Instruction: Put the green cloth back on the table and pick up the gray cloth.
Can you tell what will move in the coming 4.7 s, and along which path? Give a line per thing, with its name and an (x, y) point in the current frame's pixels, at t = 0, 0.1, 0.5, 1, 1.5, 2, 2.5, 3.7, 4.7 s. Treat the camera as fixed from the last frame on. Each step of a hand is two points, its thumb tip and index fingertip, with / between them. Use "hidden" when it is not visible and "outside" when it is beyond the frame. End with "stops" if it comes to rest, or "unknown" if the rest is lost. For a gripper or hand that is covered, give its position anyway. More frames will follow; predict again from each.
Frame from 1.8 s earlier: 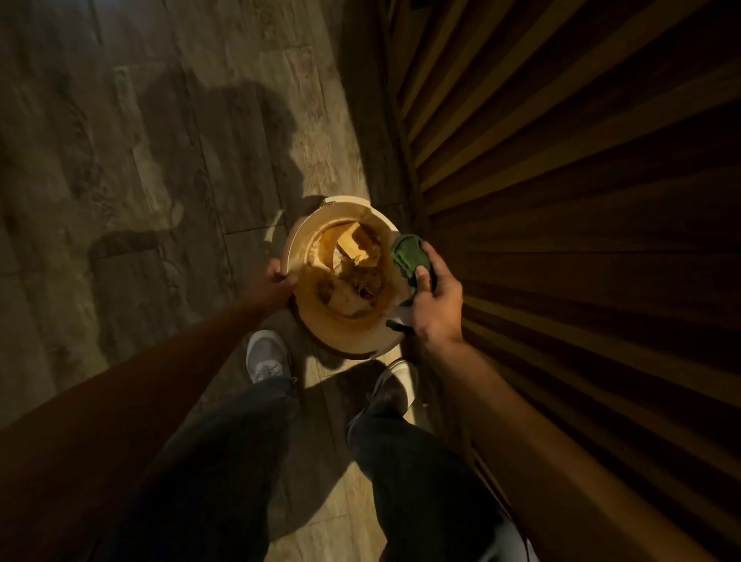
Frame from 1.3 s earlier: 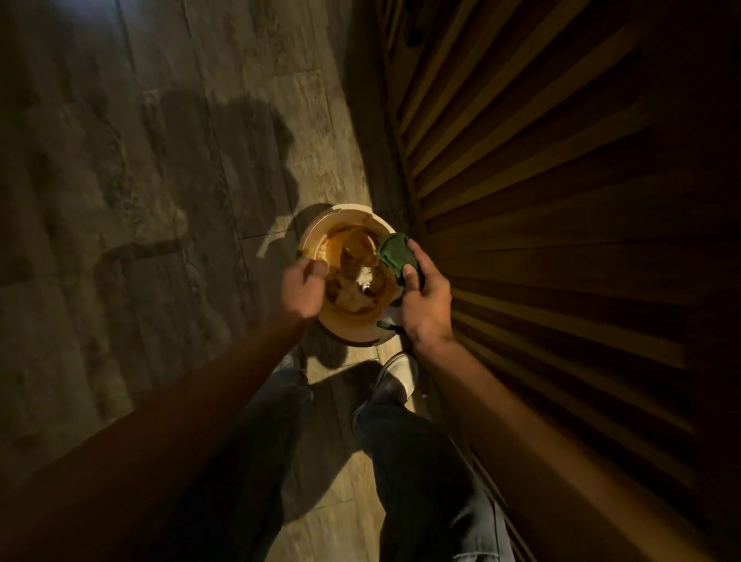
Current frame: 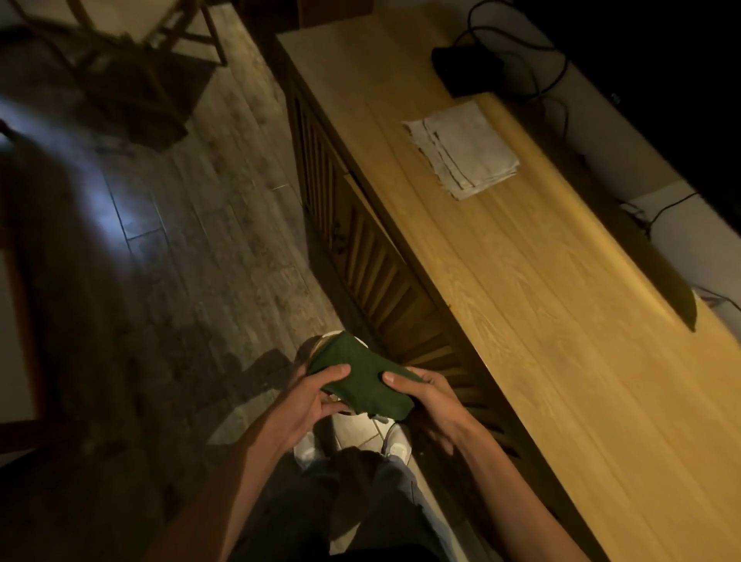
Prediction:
green cloth: (364, 377) (361, 376) (360, 353) (363, 348) (383, 311) (407, 243) (407, 191) (400, 175) (400, 175)
gray cloth: (462, 148) (462, 148) (462, 148) (462, 148) (462, 148) (462, 148) (462, 148) (465, 147) (533, 231)
left hand: (352, 372)/(346, 354) (346, 372)/(340, 353) (337, 343)/(336, 332) (343, 327)/(345, 324) (360, 292)/(365, 288) (384, 215)/(380, 212) (393, 161)/(389, 162) (457, 121)/(447, 126) (544, 189)/(574, 185)
right hand: (384, 375)/(379, 380) (383, 375)/(377, 371) (382, 367)/(378, 345) (393, 343)/(389, 334) (423, 309)/(417, 315) (445, 247)/(438, 249) (439, 202)/(432, 207) (486, 160)/(488, 172) (535, 281)/(540, 287)

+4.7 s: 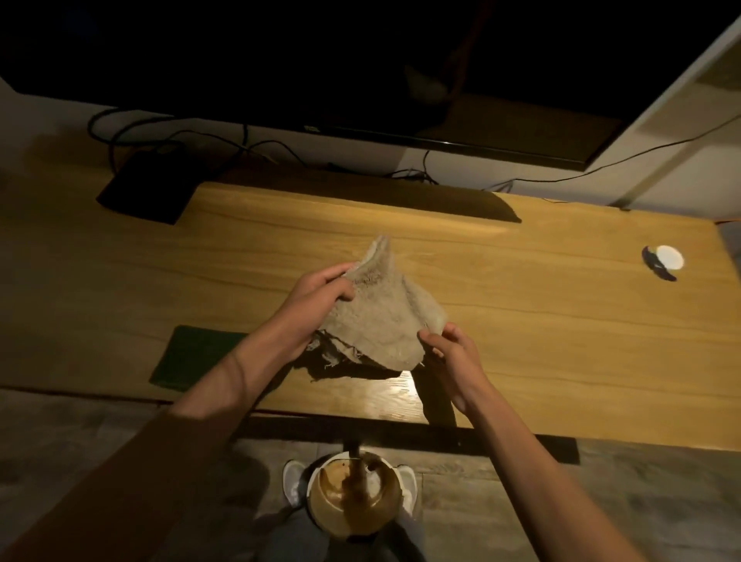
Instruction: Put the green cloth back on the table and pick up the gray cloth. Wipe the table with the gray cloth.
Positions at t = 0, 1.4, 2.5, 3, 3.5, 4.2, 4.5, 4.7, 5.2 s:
gray cloth: (377, 313) (445, 382) (436, 267) (437, 239) (502, 401) (507, 325) (503, 245) (497, 230) (534, 294)
left hand: (353, 293)/(370, 266) (398, 373)/(397, 361) (385, 313)/(371, 298) (380, 310)/(372, 286) (385, 310)/(372, 287) (451, 292)/(448, 276) (473, 288)/(450, 267) (468, 286)/(452, 263) (466, 282)/(451, 263)
right hand: (419, 337)/(424, 330) (481, 340)/(481, 315) (411, 277)/(398, 249) (411, 233)/(411, 208) (476, 430)/(457, 388) (486, 336)/(470, 303) (484, 243)/(473, 221) (484, 216)/(478, 221) (510, 302)/(500, 272)

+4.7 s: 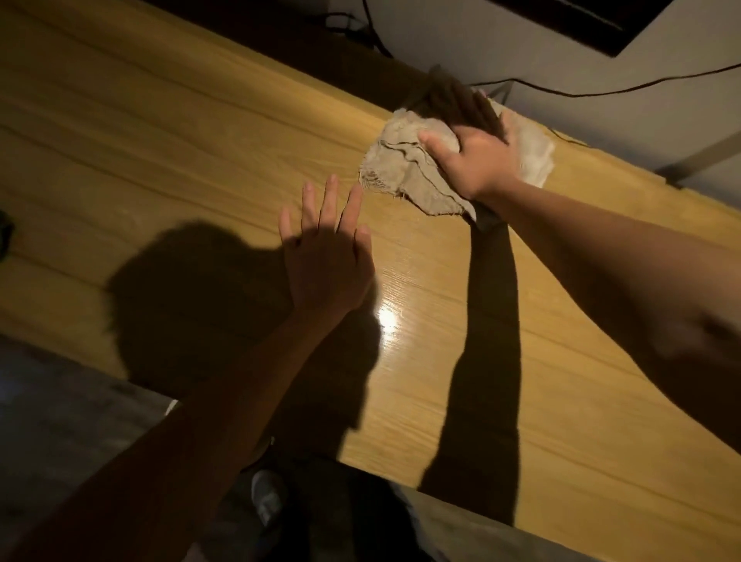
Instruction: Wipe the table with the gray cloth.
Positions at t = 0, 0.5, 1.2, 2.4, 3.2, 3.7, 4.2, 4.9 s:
gray cloth: (452, 156) (454, 270) (465, 432) (550, 307) (589, 395) (636, 252) (663, 297) (684, 543)
left hand: (361, 228)/(352, 184) (350, 218)/(349, 185) (383, 309)/(392, 262) (432, 285)/(428, 238) (518, 325)/(530, 283) (567, 320)/(537, 267) (564, 318)/(541, 266) (591, 421)/(589, 368)
right hand: (428, 120)/(435, 136) (408, 271)/(418, 221) (430, 467)/(409, 403) (526, 294)/(540, 248) (554, 395)/(544, 346) (617, 233)/(610, 192) (650, 283)/(661, 245) outside/(633, 509)

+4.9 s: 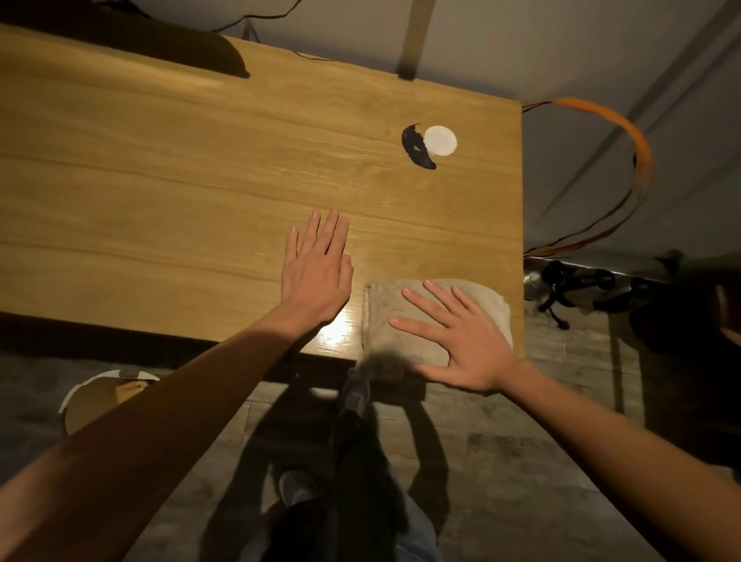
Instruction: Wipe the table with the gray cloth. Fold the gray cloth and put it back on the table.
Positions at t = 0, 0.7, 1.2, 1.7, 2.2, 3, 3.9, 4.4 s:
gray cloth: (433, 330) (478, 174) (479, 144) (484, 220) (456, 307) (340, 397) outside outside
left hand: (345, 255)/(340, 217) (404, 190)/(397, 158) (403, 192)/(397, 158) (406, 195)/(397, 165) (389, 298)/(381, 262) (303, 367)/(320, 365) outside outside
right hand: (410, 364)/(394, 317) (463, 154)/(465, 123) (484, 115)/(506, 100) (482, 197)/(514, 181) (421, 307)/(449, 270) (324, 410)/(323, 361) outside/(95, 507) outside

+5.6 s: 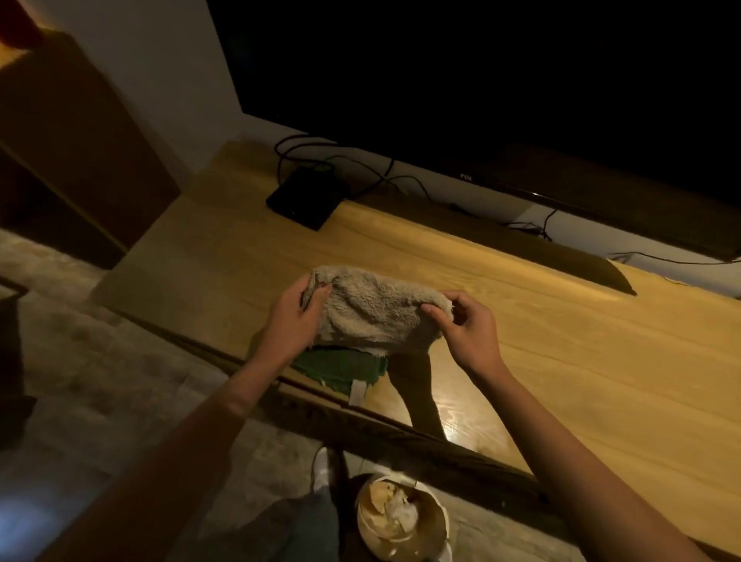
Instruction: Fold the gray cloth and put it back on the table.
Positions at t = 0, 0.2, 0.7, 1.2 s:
gray cloth: (373, 311) (368, 279) (364, 272) (362, 279)
left hand: (328, 286)/(338, 284) (327, 246)/(334, 249) (346, 228)/(339, 236) (339, 234)/(325, 235)
right hand: (426, 307)/(427, 299) (417, 277)/(418, 274) (411, 250)/(417, 250) (412, 251)/(431, 257)

